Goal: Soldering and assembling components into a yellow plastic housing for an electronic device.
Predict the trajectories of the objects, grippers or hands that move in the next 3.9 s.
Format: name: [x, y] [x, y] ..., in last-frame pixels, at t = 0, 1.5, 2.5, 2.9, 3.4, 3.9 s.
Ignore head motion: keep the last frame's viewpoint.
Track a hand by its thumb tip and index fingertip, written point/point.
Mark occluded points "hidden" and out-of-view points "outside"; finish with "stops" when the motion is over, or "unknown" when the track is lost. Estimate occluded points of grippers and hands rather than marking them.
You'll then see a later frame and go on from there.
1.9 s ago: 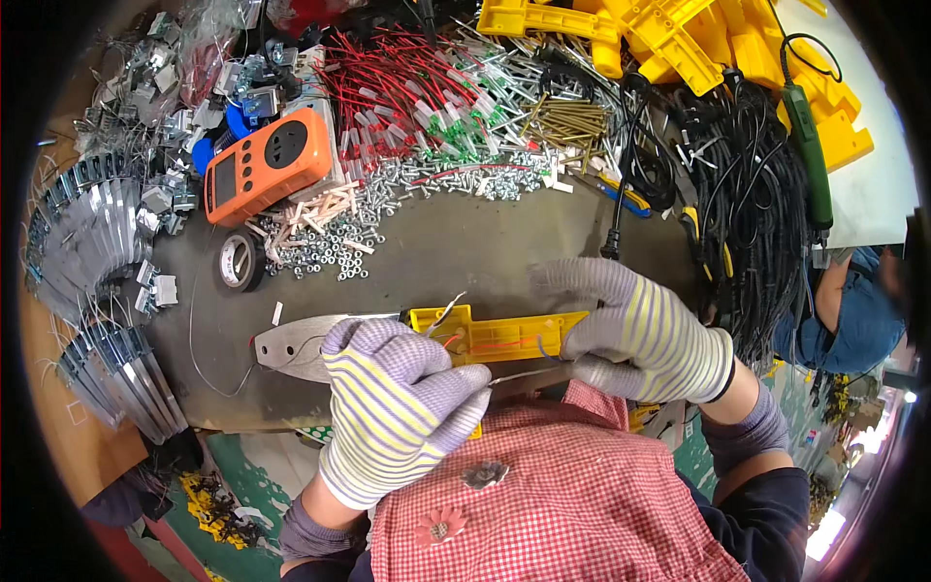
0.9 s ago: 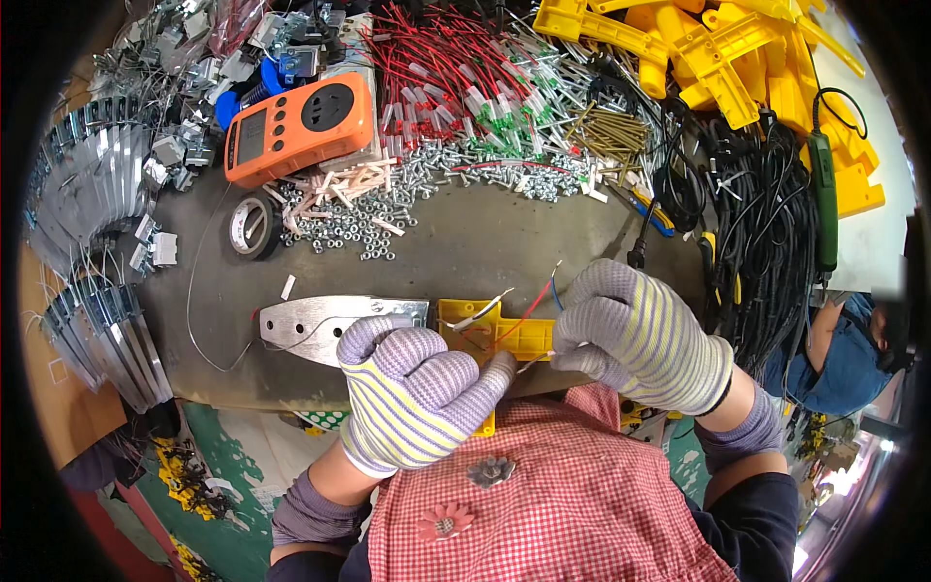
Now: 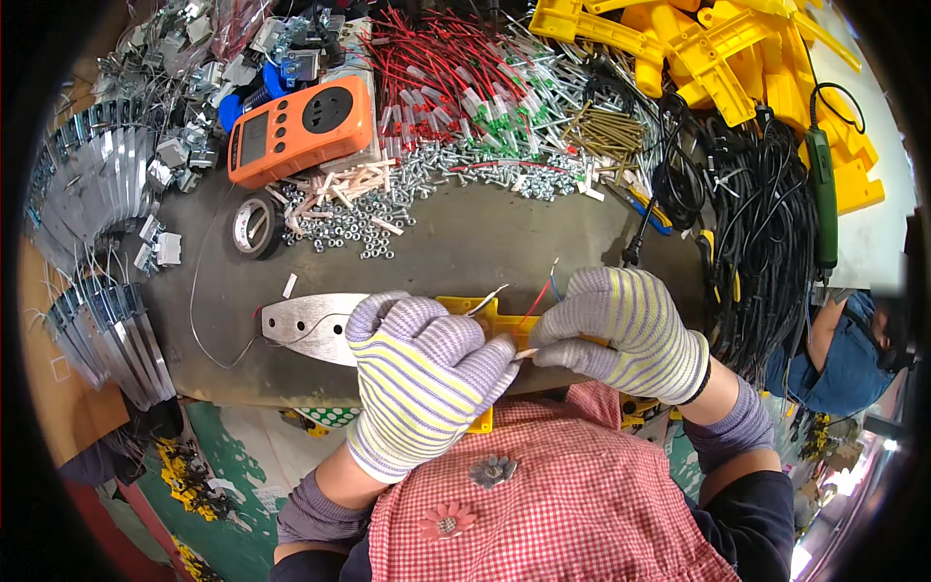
black power cord: [633, 247] [639, 234] hidden hidden [620, 226] [620, 226]
red wire with white sleeve: [540, 297] [576, 309] [578, 274] [573, 281] [574, 280] [517, 271]
left hand: [497, 375]/[491, 352] [527, 335]/[521, 320] [525, 314]/[521, 300] [520, 317]/[513, 303] [536, 316]/[526, 286] [420, 374]/[399, 281]
right hand: [545, 363]/[543, 337] [579, 325]/[582, 303] [591, 279]/[586, 258] [578, 293]/[577, 274] [565, 288]/[572, 262] [624, 244]/[610, 228]

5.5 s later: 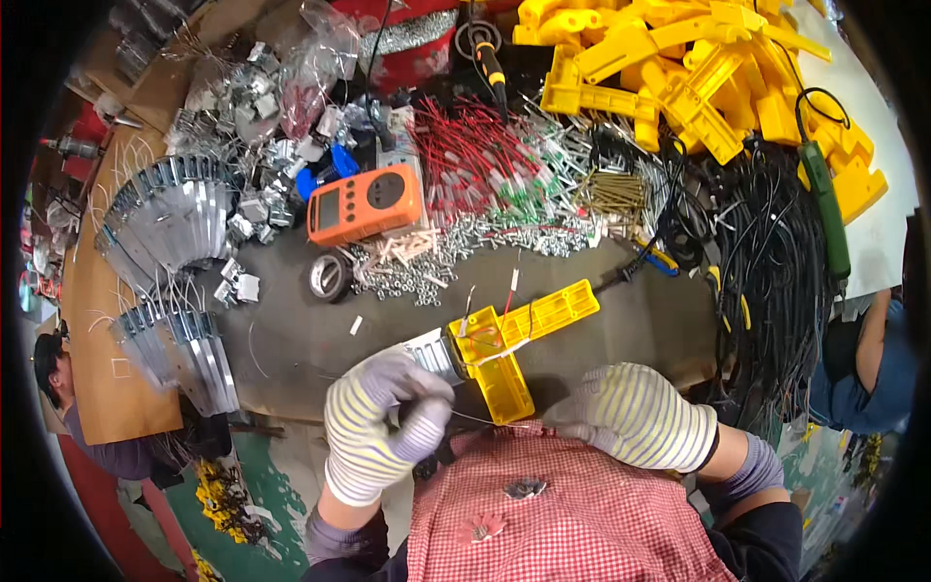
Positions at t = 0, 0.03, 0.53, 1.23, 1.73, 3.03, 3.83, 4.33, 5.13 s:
left hand: [430, 394]/[420, 394] [453, 414]/[442, 410] [481, 453]/[440, 393] [421, 414]/[424, 380] [501, 437]/[484, 379] [491, 427]/[468, 386] [493, 426]/[468, 385] [489, 417]/[478, 365] [486, 398]/[474, 364]
right hand: [563, 433]/[540, 404] [564, 442]/[545, 420] [573, 419]/[563, 400] [637, 410]/[624, 392] [636, 400]/[628, 377] [562, 422]/[546, 384] [551, 409]/[533, 372] [525, 390]/[517, 351] [563, 426]/[544, 396]

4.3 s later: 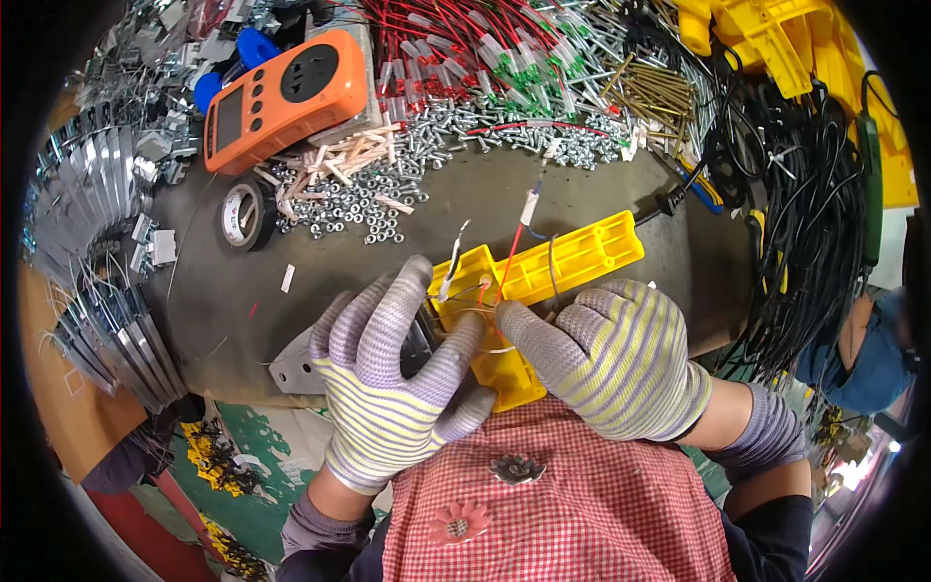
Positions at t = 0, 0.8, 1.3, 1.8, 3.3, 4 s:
yellow plastic housing with metal heating plate: [468, 295] [489, 285] [485, 284] [494, 279] [479, 293] [479, 293]
small metal and ceramic thermostat: hidden hidden [556, 423] [520, 389] [511, 383] [511, 383]
black and orange soldering iron: hidden hidden hidden hidden outside [658, 229]
thin solder wire: [180, 349] [180, 349] [180, 349] [180, 349] [187, 360] [234, 394]
left hand: [481, 389]/[463, 322] [473, 360]/[456, 317] [496, 347]/[461, 283] [484, 332]/[463, 298] [340, 370]/[317, 345] [426, 384]/[428, 360]
right hand: [532, 362]/[523, 309] [576, 401]/[558, 371] [566, 443]/[551, 379] [537, 398]/[529, 358] outside [757, 99]/[700, 91]

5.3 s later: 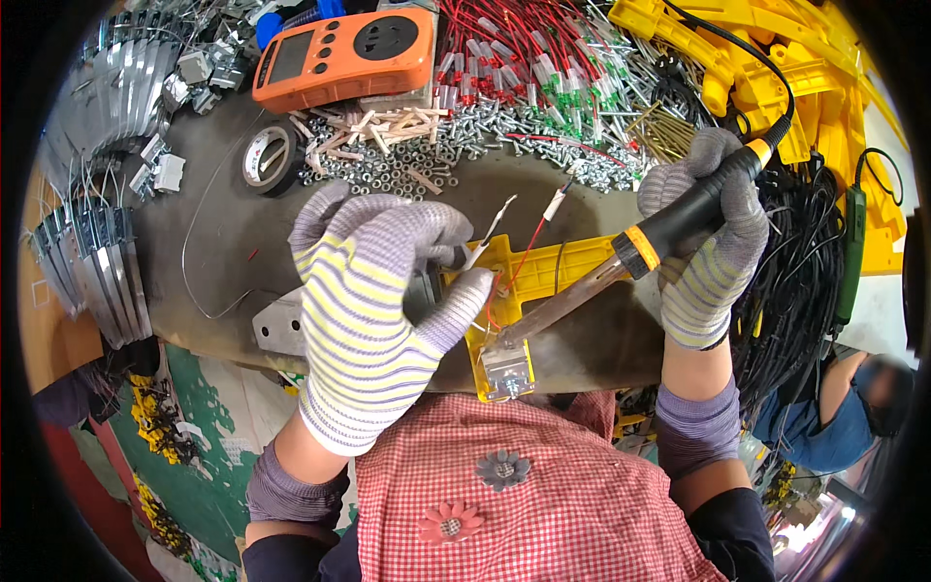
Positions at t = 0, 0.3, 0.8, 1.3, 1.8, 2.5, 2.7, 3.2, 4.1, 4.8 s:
black and orange soldering iron: [643, 246] [643, 246] [649, 250] [662, 252] [648, 258] [674, 302] [676, 305] [679, 311] stops
white sleeved lead wire: [486, 242] [486, 275] [485, 328] [481, 334] [480, 334] [480, 346] [482, 351] [484, 354] stops
left hand: [468, 281]/[453, 229] [458, 274]/[470, 260] [447, 329]/[458, 312] [452, 338]/[460, 316] [455, 335]/[461, 318] [457, 346]/[459, 343] [456, 350]/[455, 346] [454, 353]/[457, 327] [454, 361]/[467, 348] [453, 358]/[463, 346]
right hand: [741, 152]/[703, 152] [737, 167]/[696, 158] [747, 177]/[706, 159] [767, 191]/[728, 158] [750, 181]/[705, 155] [769, 263]/[735, 251] [767, 263]/[732, 245] [767, 267]/[733, 231] [769, 264]/[736, 249] [769, 261]/[738, 248]

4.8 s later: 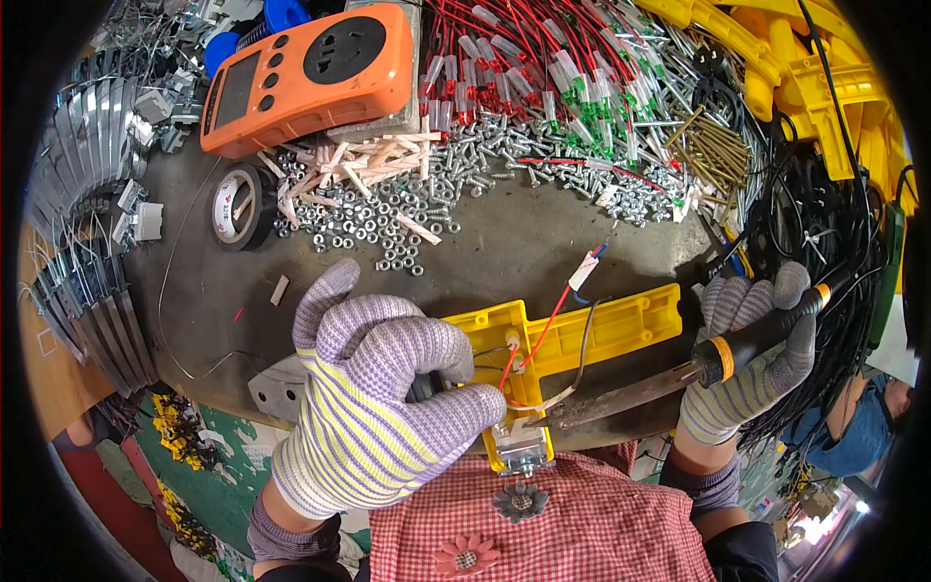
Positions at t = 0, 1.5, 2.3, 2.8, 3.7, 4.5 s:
black and orange soldering iron: [720, 358] [711, 376] [712, 386] [704, 376] [738, 419] [749, 409]
thin solder wire: [179, 367] [231, 435] [202, 391] [188, 366] stops
black power cord: [713, 266] [713, 266] [713, 266] [707, 275] [678, 260] [674, 256]
red wire with white sleeve: [560, 303] [560, 303] [560, 303] hidden hidden [511, 343]
white sleeved lead wire: [499, 426] [446, 368] [446, 368] hidden hidden hidden
left hand: [464, 421]/[472, 414] [451, 424]/[465, 414] [346, 299]/[345, 243] [531, 339]/[555, 288] [499, 387]/[549, 371] [514, 410]/[559, 401]
right hand: [816, 310]/[784, 290] [798, 328]/[768, 301] [796, 344]/[763, 307] [789, 332]/[759, 307] [820, 389]/[797, 348] [822, 378]/[797, 348]

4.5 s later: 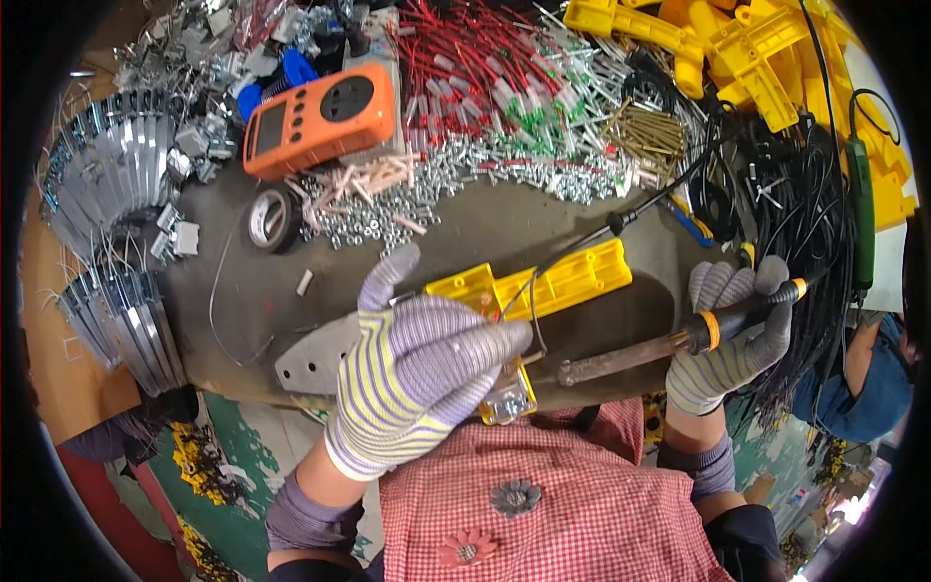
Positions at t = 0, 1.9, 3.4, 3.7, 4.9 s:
black and orange soldering iron: [707, 330] [706, 309] outside outside hidden
black power cord: [618, 221] [619, 223] [654, 199] [620, 224] [627, 219]
red wire with white sleeve: [495, 316] [492, 328] hidden hidden [520, 322]
left hand: [496, 362]/[526, 339] [499, 377]/[513, 367] [494, 366]/[526, 324] [493, 369]/[518, 300] [449, 386]/[449, 347]
right hand: [796, 305]/[763, 284] [781, 275]/[751, 259] [548, 319]/[532, 285] [516, 355]/[514, 311] [539, 420]/[522, 401]

